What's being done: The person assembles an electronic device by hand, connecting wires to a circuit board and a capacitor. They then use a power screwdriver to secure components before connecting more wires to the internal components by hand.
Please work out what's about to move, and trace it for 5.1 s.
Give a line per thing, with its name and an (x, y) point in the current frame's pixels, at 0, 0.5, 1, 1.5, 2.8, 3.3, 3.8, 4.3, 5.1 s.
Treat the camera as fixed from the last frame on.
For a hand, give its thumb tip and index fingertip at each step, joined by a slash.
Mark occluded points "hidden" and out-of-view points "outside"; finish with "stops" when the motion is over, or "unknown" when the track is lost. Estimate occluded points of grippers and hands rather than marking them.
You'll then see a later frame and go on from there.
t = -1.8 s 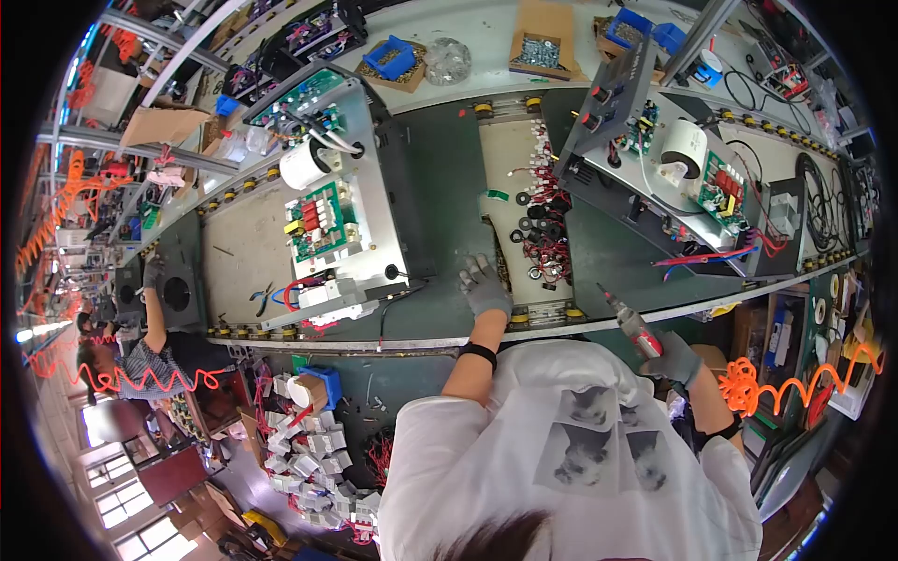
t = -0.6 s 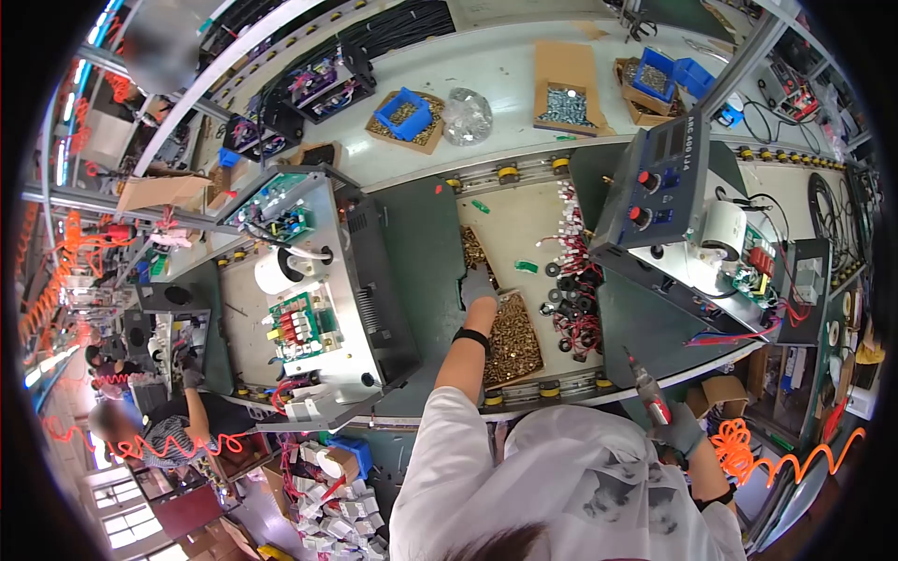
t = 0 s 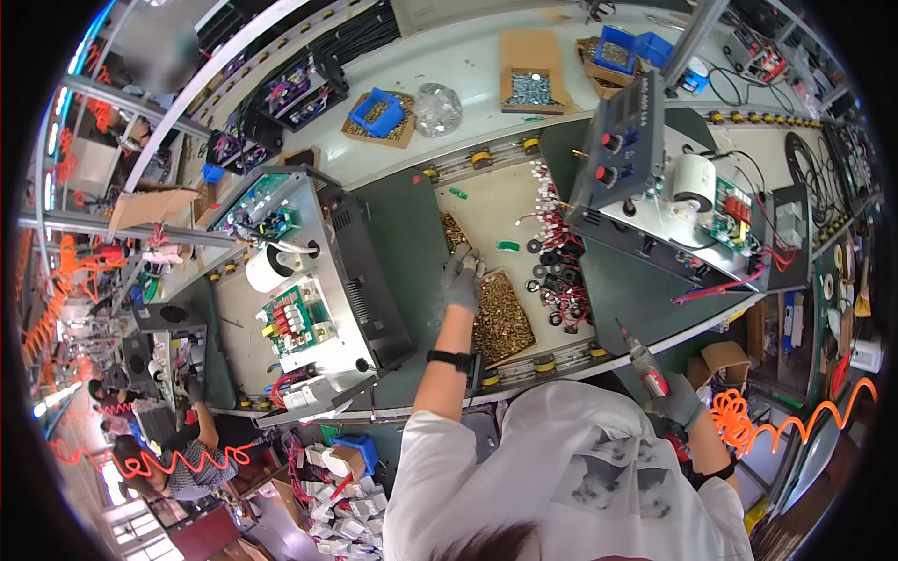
red and grey pneumatic screwdriver: (647, 369) (686, 398) (704, 411) (699, 414) (708, 406) (694, 379) (690, 373) (689, 296) (687, 295)
thick red wire: (720, 289) (720, 289) (720, 289) (720, 289) (700, 268) (735, 282) (735, 278) (731, 238) (751, 235)
left hand: (471, 257)/(464, 245) (636, 301)/(640, 301) (707, 337)/(696, 343) (704, 345)/(707, 345) (663, 289)/(664, 290) (693, 299)/(695, 293) (690, 296)/(692, 284) (679, 230)/(682, 223) (709, 223)/(705, 160)
right hand: (646, 408)/(652, 385) (678, 442)/(685, 409) (697, 452)/(703, 426) (689, 454)/(693, 433) (693, 440)/(694, 426) (682, 415)/(687, 394) (672, 405)/(688, 383) (670, 320)/(672, 318) (675, 302)/(668, 309)

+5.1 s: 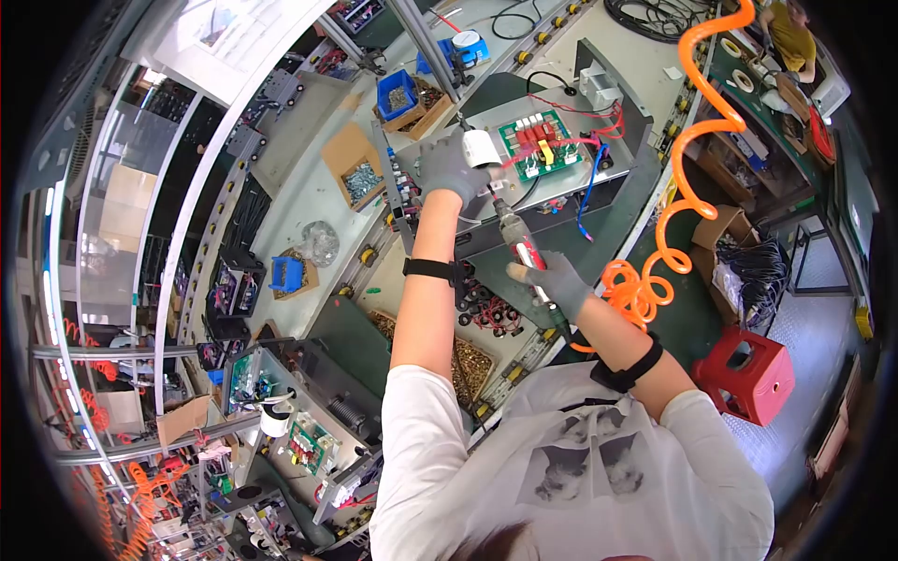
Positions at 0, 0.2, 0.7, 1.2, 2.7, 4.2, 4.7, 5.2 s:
red and grey pneumatic screwdriver: (525, 251) (517, 249) (510, 247) (563, 298) (594, 337) (571, 20) (504, 36) (479, 69)
thick red wire: (553, 144) (553, 141) (554, 144) (516, 155) stops
thick blue wire: (588, 191) (588, 191) (588, 191) (588, 191) (588, 191) (554, 137) (557, 116) (564, 122)
left hand: (500, 178)/(463, 134) (502, 178)/(461, 137) (501, 177)/(466, 144) (486, 272)/(472, 255) (523, 299)/(515, 263) (455, 134)/(457, 134) (467, 117)/(478, 123) (493, 130)/(512, 136)
right hand: (508, 269)/(524, 273) (501, 254)/(509, 264) (489, 254)/(501, 264) (562, 338)/(566, 305) (596, 375)/(595, 348) (595, 32)/(574, 28) (529, 41)/(506, 40) (500, 55)/(474, 66)

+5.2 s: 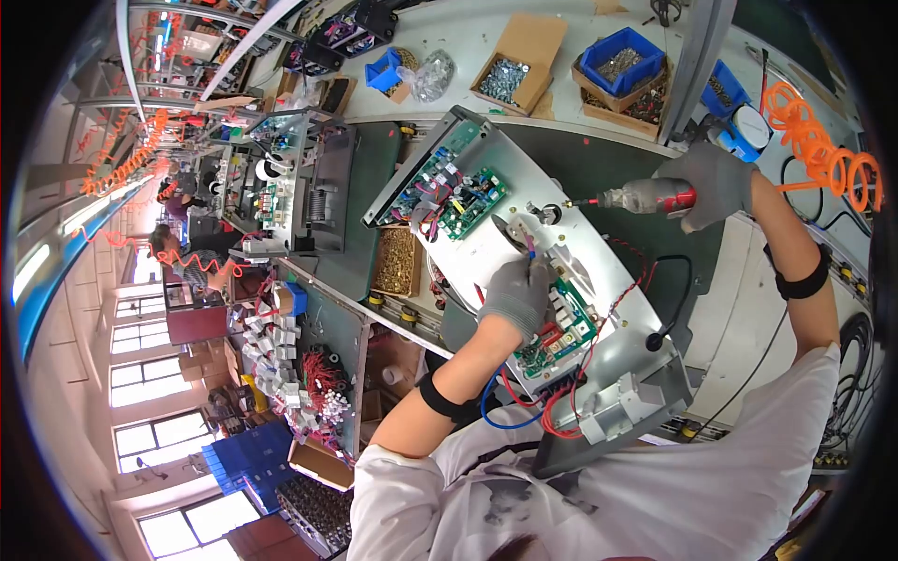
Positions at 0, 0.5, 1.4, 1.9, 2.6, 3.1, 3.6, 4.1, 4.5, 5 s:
red and grey pneumatic screwdriver: (662, 196) (639, 210) (626, 211) (606, 187) (587, 172) (665, 164) (581, 492) (341, 459) (368, 476) (389, 451)
thick blue wire: (488, 394) (488, 417) (491, 423) (548, 266) (555, 265) (547, 265) (517, 333) stops
left hand: (542, 263)/(550, 286) (543, 267)/(542, 282) (543, 266)/(537, 280) (568, 282)/(570, 284) (577, 285)/(570, 277) (559, 297)/(544, 272) (528, 457)/(539, 416) (359, 444)/(387, 442) (401, 263)/(398, 251) (395, 254)/(400, 255)
right hand: (695, 228)/(668, 185) (672, 234)/(643, 201) (662, 231)/(635, 199) (643, 190)/(613, 172) (614, 160)/(576, 153) (681, 170)/(648, 140) (579, 480)/(556, 479) (328, 484)/(352, 485) (355, 481)/(380, 484) (377, 451)/(401, 452)

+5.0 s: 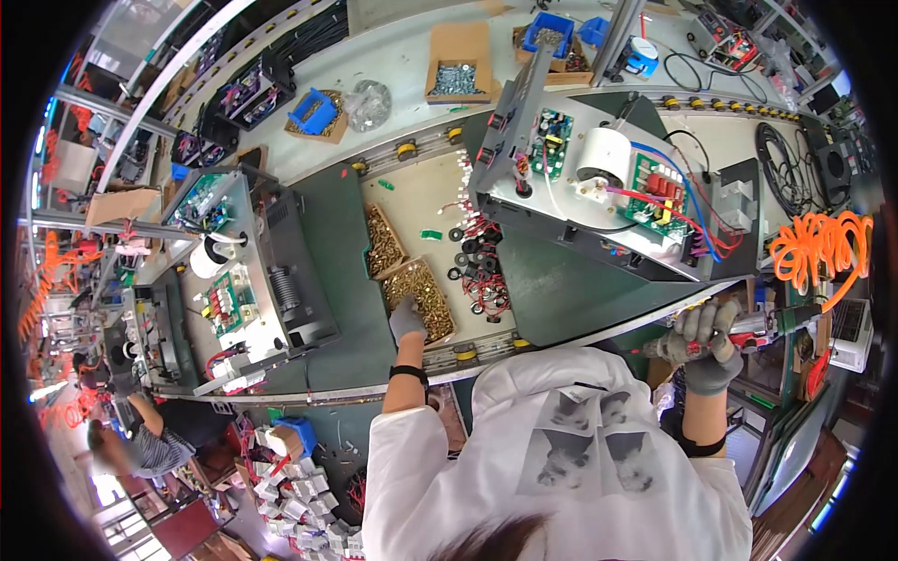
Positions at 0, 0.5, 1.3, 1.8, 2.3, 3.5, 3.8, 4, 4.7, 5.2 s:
red and grey pneumatic screwdriver: (718, 337) (713, 326) (758, 300) (762, 307) (797, 276) (763, 195) (747, 176) (741, 164) (714, 142) (715, 146)
left hand: (409, 299)/(414, 299) (408, 284)/(408, 281) (613, 260)/(616, 266) (625, 268)/(629, 250) (663, 189)/(664, 175) (634, 181)/(640, 167) (637, 179)/(647, 167) (633, 182)/(641, 178) (633, 181)/(632, 179) (636, 183)/(633, 180)
right hand: (717, 345)/(720, 331) (717, 330)/(717, 315) (778, 308)/(767, 290) (780, 325)/(767, 306) (818, 285)/(813, 269) (744, 178)/(747, 170) (719, 160)/(724, 154) (709, 150)/(715, 142) (680, 133)/(687, 124) (673, 140)/(682, 134)

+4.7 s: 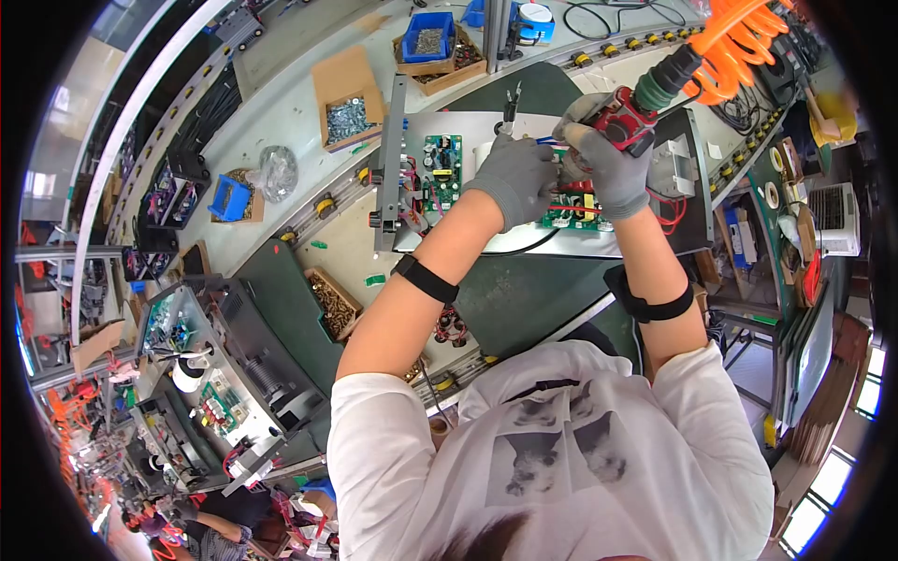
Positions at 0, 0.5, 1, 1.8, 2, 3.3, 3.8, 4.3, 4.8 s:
red and grey pneumatic screwdriver: (619, 126) (620, 131) (729, 197) (736, 245) (733, 225) (667, 173) (630, 139) (617, 120) (612, 106)
thick blue wire: (549, 140) (549, 140) (549, 140) (549, 140) (549, 140) (589, 192) (587, 196) (581, 197) (577, 193)
left hand: (540, 189)/(539, 186) (544, 190)/(541, 185) (534, 200)/(526, 177) (551, 205)/(558, 199) (560, 172)/(554, 145) (545, 157)/(550, 142) (543, 166)/(548, 142) (538, 176)/(546, 147) (534, 171)/(544, 142)
right hand: (572, 130)/(579, 114) (565, 141)/(575, 130) (690, 164)/(704, 150) (723, 238)/(731, 205) (730, 214)/(737, 185) (611, 148)/(620, 137) (578, 132)/(587, 115) (569, 113)/(579, 106) (565, 113)/(571, 112)

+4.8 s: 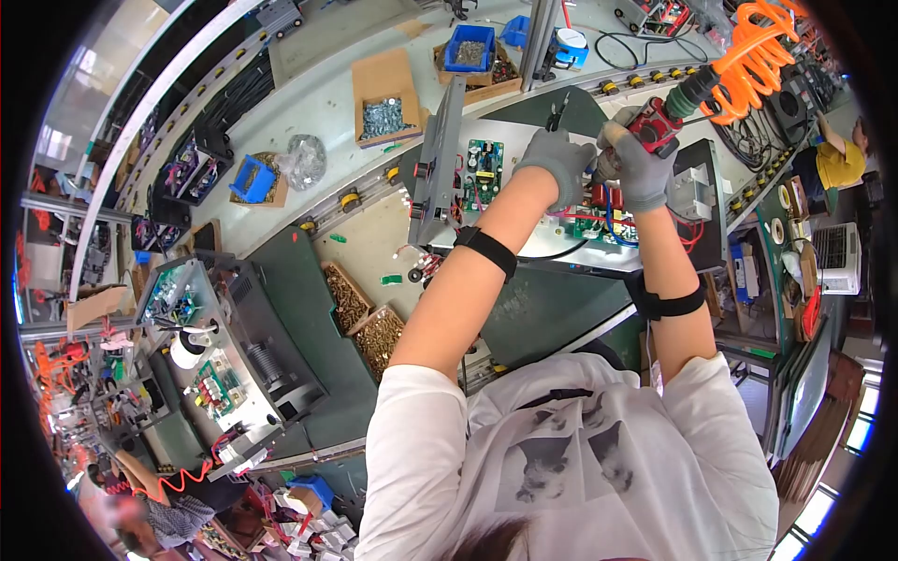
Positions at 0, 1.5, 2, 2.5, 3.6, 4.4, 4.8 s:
red and grey pneumatic screwdriver: (651, 129) (645, 123) (643, 120) (644, 122) (655, 124) (709, 156) (761, 226)
left hand: (569, 183)/(580, 158) (571, 180)/(570, 174) (573, 181)/(571, 170) (571, 179)/(570, 171) (571, 187)/(570, 177) (570, 191)/(569, 178) (572, 189)/(581, 179)
right hand: (610, 130)/(615, 131) (606, 127)/(610, 125) (601, 128)/(608, 127) (604, 128)/(610, 125) (615, 124)/(622, 122) (668, 132)/(679, 121) (733, 196)/(738, 188)

